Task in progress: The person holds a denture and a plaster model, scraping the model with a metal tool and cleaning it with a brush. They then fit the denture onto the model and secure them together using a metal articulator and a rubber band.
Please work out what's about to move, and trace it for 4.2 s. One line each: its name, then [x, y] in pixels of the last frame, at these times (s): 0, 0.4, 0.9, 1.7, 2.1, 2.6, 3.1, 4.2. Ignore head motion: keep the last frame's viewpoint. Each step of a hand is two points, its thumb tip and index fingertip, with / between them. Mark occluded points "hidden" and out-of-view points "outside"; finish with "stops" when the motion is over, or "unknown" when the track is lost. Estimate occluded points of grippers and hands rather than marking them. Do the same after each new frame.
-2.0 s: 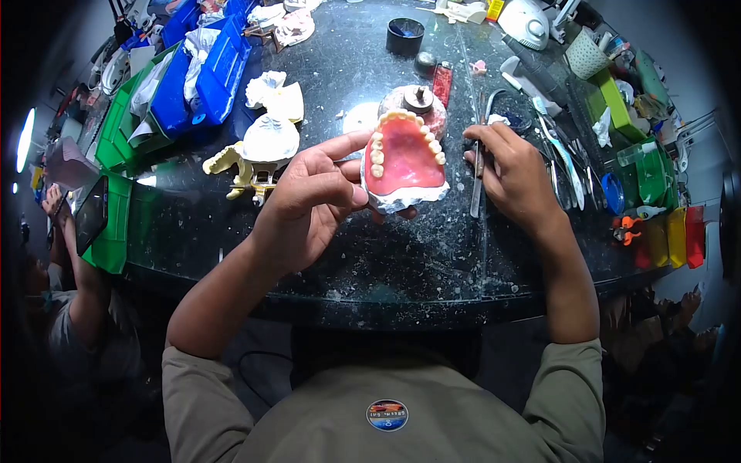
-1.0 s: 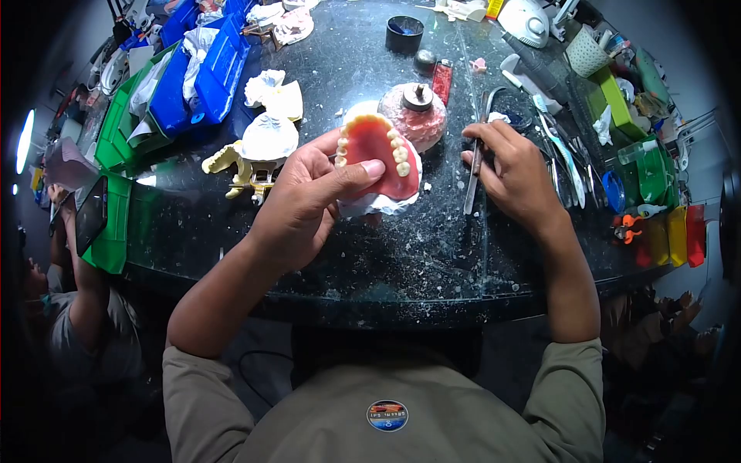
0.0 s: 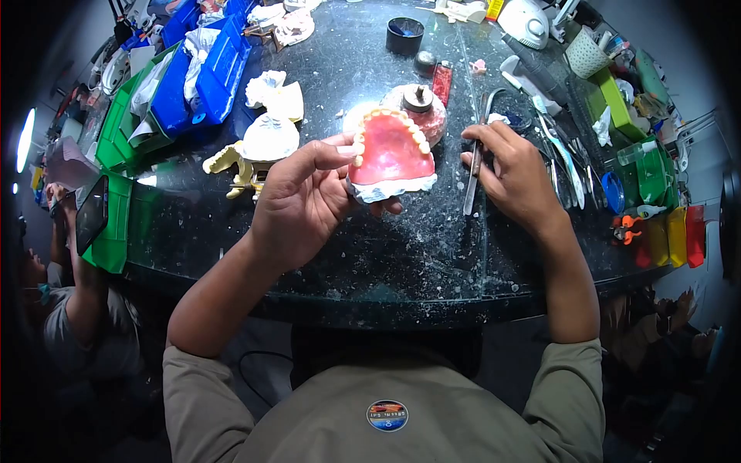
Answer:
pink wax denture on white plaster model: [391, 155] [393, 153] [393, 153] [391, 155] [391, 156] [391, 158] [388, 167] [395, 170]
wax knife with brown wooden handle: [476, 160] [475, 160] [475, 160] [474, 161] [474, 161] [474, 162] [461, 155] [461, 155]
left hand: [333, 147]/[384, 136] [335, 142]/[386, 142] [335, 143]/[385, 145] [333, 146]/[379, 140] [334, 149]/[373, 146] [339, 149]/[385, 141] [378, 175]/[382, 145] [364, 179]/[391, 145]

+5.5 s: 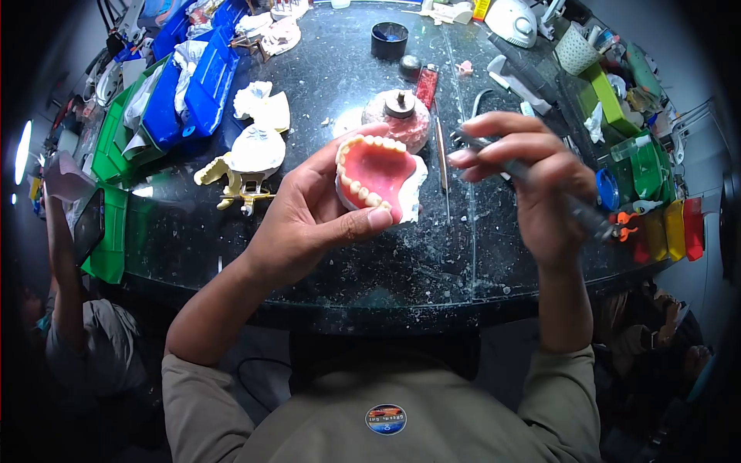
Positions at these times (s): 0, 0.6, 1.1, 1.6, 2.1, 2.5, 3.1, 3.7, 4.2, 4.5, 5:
pink wax denture on white plaster model: [380, 177] [391, 195] [388, 198] [391, 207] [379, 192] [375, 190] [380, 197] [396, 195] [395, 196] [394, 198] [415, 223]
flat steel scalpel: [535, 183] [499, 230] [481, 231] [494, 228] [560, 167] [549, 170] [536, 176] [506, 210] [473, 238] [474, 240] [527, 200]
left hand: [394, 221]/[385, 133] [409, 246]/[399, 144] [406, 252]/[404, 151] [401, 259]/[409, 161] [350, 205]/[391, 160] [340, 199]/[392, 160] [357, 215]/[398, 167] [400, 238]/[405, 159] [404, 240]/[403, 152] [407, 248]/[401, 150] [421, 271]/[426, 177]
right hand: [557, 163]/[490, 152] [442, 200]/[451, 183] [432, 202]/[440, 185] [453, 188]/[458, 171] [518, 142]/[511, 124] [500, 137]/[497, 121] [493, 134]/[483, 110] [451, 193]/[452, 175] [433, 202]/[430, 183] [431, 202]/[430, 185] [474, 162]/[475, 147]

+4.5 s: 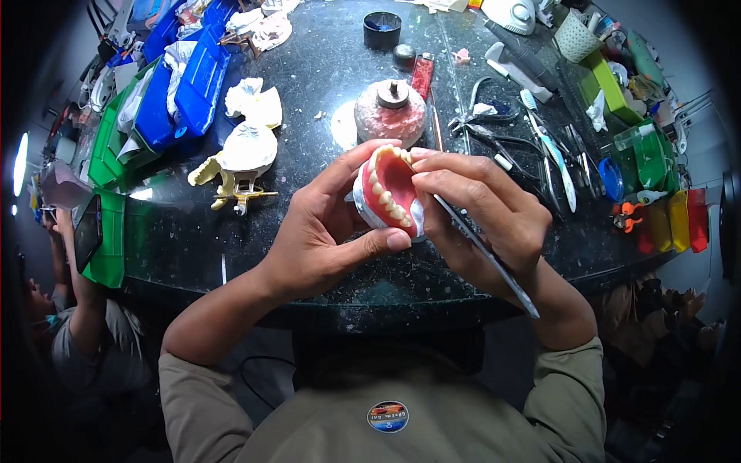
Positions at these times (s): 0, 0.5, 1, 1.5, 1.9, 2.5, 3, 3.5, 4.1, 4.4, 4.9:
pink wax denture on white plaster model: [388, 192] [410, 218] [385, 187] [363, 173] [351, 178] [354, 170] [345, 167] [351, 179] [362, 186] [356, 155] [351, 153]
wax knife with brown wooden handle: [438, 132] [438, 132] [438, 132] [438, 132] [438, 132] [438, 132] [438, 132] [438, 132] [438, 132] [438, 132] [482, 114]
flat steel scalpel: [472, 236] [533, 193] [541, 164] [527, 178] [523, 175] [524, 180] [513, 178] [524, 155] [533, 155] [526, 162] [526, 162]
left hand: [402, 245]/[394, 141] [418, 268]/[420, 170] [348, 187]/[380, 148] [312, 145]/[383, 141] [365, 177]/[369, 149] [374, 192]/[367, 139] [362, 190]/[350, 135] [351, 194]/[364, 148] [372, 192]/[377, 161] [356, 188]/[354, 138] [313, 148]/[345, 142]
right hand: [427, 196]/[425, 178] [471, 152]/[471, 136] [505, 121]/[503, 75] [481, 131]/[466, 98] [479, 129]/[466, 101] [479, 129]/[469, 102] [477, 130]/[465, 105] [504, 116]/[494, 96] [545, 124]/[532, 116] [454, 145]/[455, 136] [501, 124]/[470, 109]

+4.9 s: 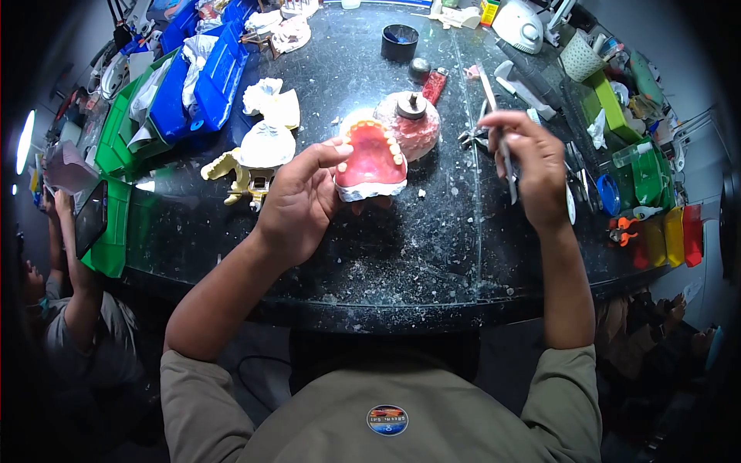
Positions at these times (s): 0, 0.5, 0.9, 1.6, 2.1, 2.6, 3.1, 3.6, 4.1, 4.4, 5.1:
pink wax denture on white plaster model: [370, 159] [363, 155] [362, 155] [362, 157] [374, 160] [375, 156] [376, 156] [378, 156] [389, 158] [388, 153] [382, 134]
wax knife with brown wooden handle: [498, 130] [449, 108] [452, 122] [456, 125] [469, 120] [470, 124] [466, 127] stops
wax-covered glass alcohol lamp: [409, 124] [403, 123] [410, 132] [412, 130] [424, 124] stops
left hand: [335, 151]/[364, 148] [319, 134]/[365, 139] [319, 136]/[363, 143] [364, 171]/[361, 124] [367, 177]/[376, 141] [334, 165]/[368, 133] [334, 164]/[372, 139] [341, 180]/[372, 132] [355, 208]/[377, 126] [358, 199]/[380, 124] [354, 167]/[372, 118]
right hand: [510, 140]/[482, 125] [407, 160]/[439, 106] [414, 172]/[446, 122] [415, 166]/[451, 121] [427, 156]/[463, 117] [427, 158]/[463, 122] stops

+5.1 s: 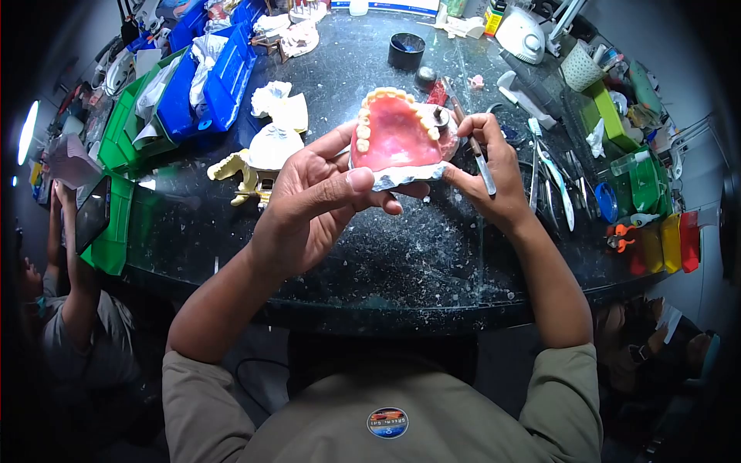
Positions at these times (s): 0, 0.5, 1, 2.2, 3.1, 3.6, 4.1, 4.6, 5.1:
pink wax denture on white plaster model: [396, 140] [398, 142] [403, 145] [391, 157] [385, 154] [386, 157] [383, 160] [378, 168] [383, 169]
left hand: [372, 171]/[384, 125] [369, 174]/[388, 129] [372, 181]/[394, 125] [330, 163]/[375, 130] [339, 156]/[383, 131] [340, 166]/[378, 131] [361, 169]/[383, 136] [380, 169]/[384, 143] [390, 187]/[380, 139]

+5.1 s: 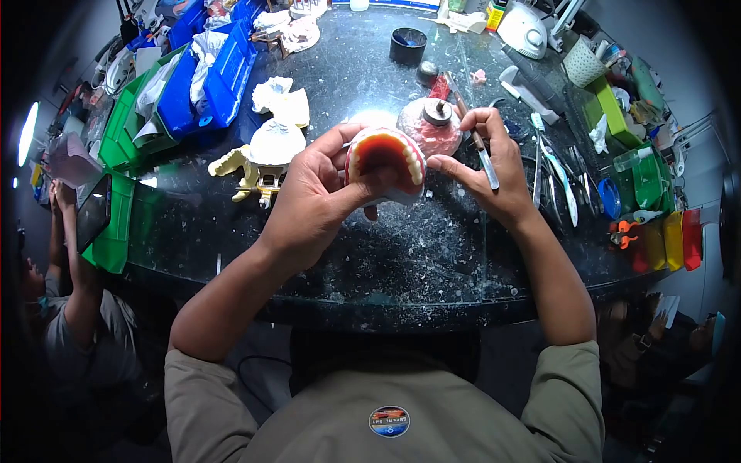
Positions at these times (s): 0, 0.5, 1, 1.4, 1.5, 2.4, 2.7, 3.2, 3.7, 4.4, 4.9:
pink wax denture on white plaster model: [386, 163] [374, 163] [373, 186] [365, 163] [363, 159] [367, 153] [359, 147] [364, 154] [372, 172] [365, 161] [365, 163]
wax knife with brown wooden handle: [474, 130] [472, 130] [473, 130] [501, 113] [512, 107] [522, 105] [513, 117] [521, 154] [483, 192] [523, 118] [513, 112]
left hand: [392, 182]/[382, 133] [404, 187]/[376, 136] [403, 209]/[403, 156] [401, 190]/[389, 141] [397, 175]/[381, 137] [317, 111]/[386, 131] [308, 106]/[376, 127] [310, 100]/[386, 129] [317, 111]/[396, 145] [307, 104]/[384, 127] [374, 146]/[381, 139]
right hand: [431, 164]/[465, 129] [429, 162]/[463, 126] [432, 161]/[465, 127] [483, 124]/[483, 110] [518, 113]/[504, 97] [543, 105]/[528, 97] [518, 113]/[513, 111] [513, 171]/[511, 151] [472, 208]/[472, 185] [544, 123]/[532, 109] [540, 117]/[523, 105]

